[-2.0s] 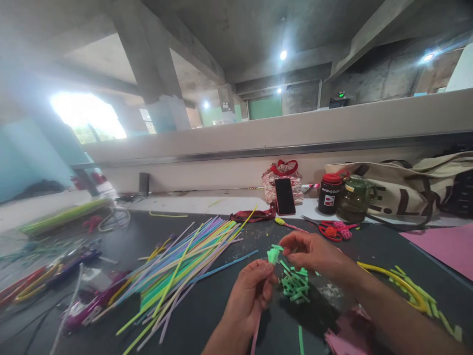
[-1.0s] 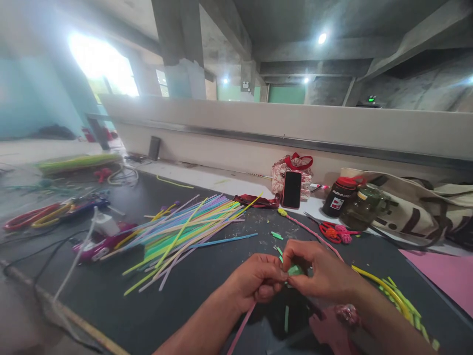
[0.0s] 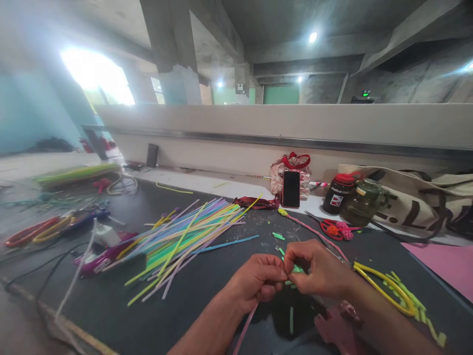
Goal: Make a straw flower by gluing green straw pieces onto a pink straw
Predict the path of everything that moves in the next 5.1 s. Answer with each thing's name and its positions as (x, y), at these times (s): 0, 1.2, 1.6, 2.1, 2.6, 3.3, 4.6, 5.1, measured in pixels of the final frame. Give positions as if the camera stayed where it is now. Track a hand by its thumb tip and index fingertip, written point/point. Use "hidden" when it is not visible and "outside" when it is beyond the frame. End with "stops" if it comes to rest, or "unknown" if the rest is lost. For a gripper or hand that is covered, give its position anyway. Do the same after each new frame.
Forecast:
pink straw with green flower head: (253, 311) (257, 279) (255, 280) (256, 285) (250, 310) (253, 310) (260, 283) (261, 278)
left hand: (286, 279)/(282, 277) (273, 249)/(269, 246) (269, 245)/(267, 243) (272, 249)/(270, 246) (285, 273)/(282, 269) (284, 266)/(283, 271) (281, 254)/(278, 253) (280, 254)/(275, 253)
right hand: (298, 276)/(290, 278) (289, 241)/(297, 256) (289, 242)/(297, 254) (290, 248)/(295, 256) (293, 278)/(273, 245) (291, 268)/(273, 237) (294, 266)/(282, 220) (291, 242)/(284, 241)

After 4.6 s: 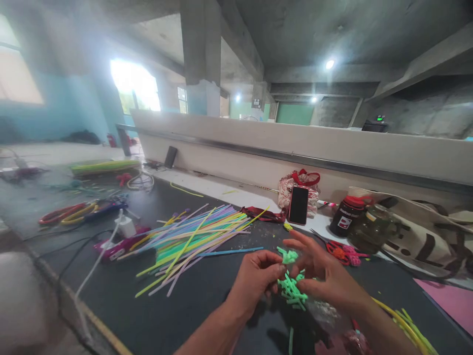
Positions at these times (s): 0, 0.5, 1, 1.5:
left hand: (288, 268)/(284, 267) (286, 268)/(281, 266) (284, 273)/(285, 277) (284, 262)/(283, 266)
right hand: (300, 282)/(290, 234) (298, 257)/(291, 256) (293, 265)/(286, 248) (304, 246)/(293, 240)

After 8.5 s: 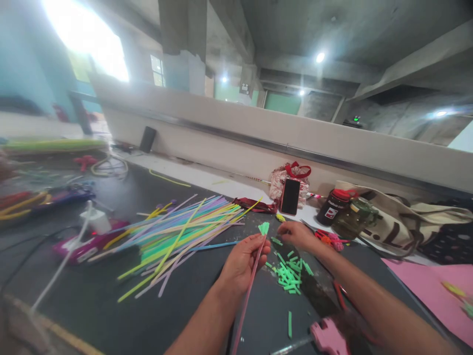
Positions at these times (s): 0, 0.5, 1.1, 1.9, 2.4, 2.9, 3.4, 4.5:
pink straw with green flower head: (250, 286) (252, 285) (262, 288) (268, 287) (268, 289) (268, 289) (268, 287) (266, 280)
short green straw piece: hidden (286, 245) (306, 237) (292, 251) (290, 252) (289, 250) (287, 249) hidden
left hand: (265, 237)/(265, 237) (269, 240)/(267, 240) (281, 249)/(278, 250) (286, 253)/(282, 255) (286, 252)/(282, 256) (287, 255)/(282, 256) (289, 256)/(281, 257) (283, 249)/(277, 251)
right hand: (282, 236)/(279, 234) (283, 238)/(286, 242) (303, 243)/(297, 239) (297, 247)/(297, 249) (296, 248)/(295, 251) (295, 247)/(294, 252) (293, 247)/(293, 253) (315, 234)/(308, 232)

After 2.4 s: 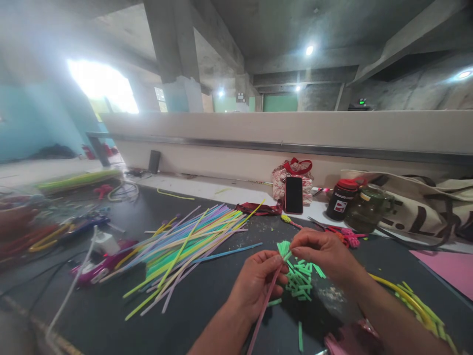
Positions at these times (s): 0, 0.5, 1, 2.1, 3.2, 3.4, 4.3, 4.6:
pink straw with green flower head: (267, 299) (267, 299) (267, 297) (263, 290) (267, 296) (269, 300) (267, 305) (268, 305)
left hand: (284, 256)/(282, 261) (285, 260)/(282, 261) (287, 260)/(281, 262) (279, 253)/(275, 256) (285, 261)/(283, 269) (286, 261)/(287, 266) (290, 269)/(290, 278) (291, 267)/(293, 277)
right hand: (294, 250)/(293, 254) (293, 250)/(293, 255) (291, 250)/(292, 256) (309, 234)/(303, 232) (290, 246)/(284, 230) (289, 247)/(284, 233) (299, 263)/(285, 237) (297, 262)/(285, 239)

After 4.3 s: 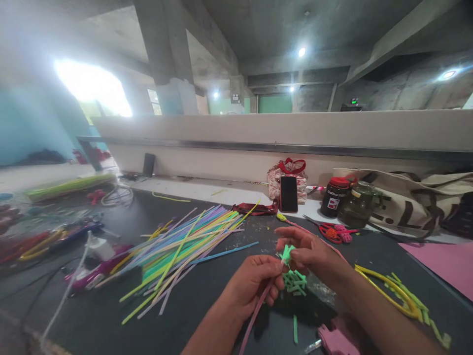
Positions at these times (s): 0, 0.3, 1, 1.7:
pink straw with green flower head: (261, 301) (262, 301) (261, 303) (257, 313)
right hand: (291, 259)/(278, 235) (290, 259)/(278, 236) (287, 250)/(277, 239) (282, 247)/(277, 241)

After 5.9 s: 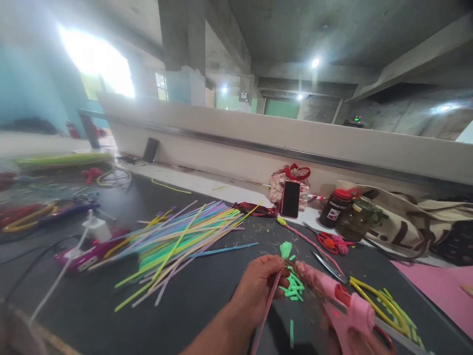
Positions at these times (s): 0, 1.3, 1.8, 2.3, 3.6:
pink straw with green flower head: (271, 298) (268, 304) (258, 306) (257, 306) (251, 294)
left hand: (286, 262)/(285, 266) (285, 262)/(285, 266) (274, 251)/(274, 253) (273, 251)/(274, 253) (262, 241)/(263, 244)

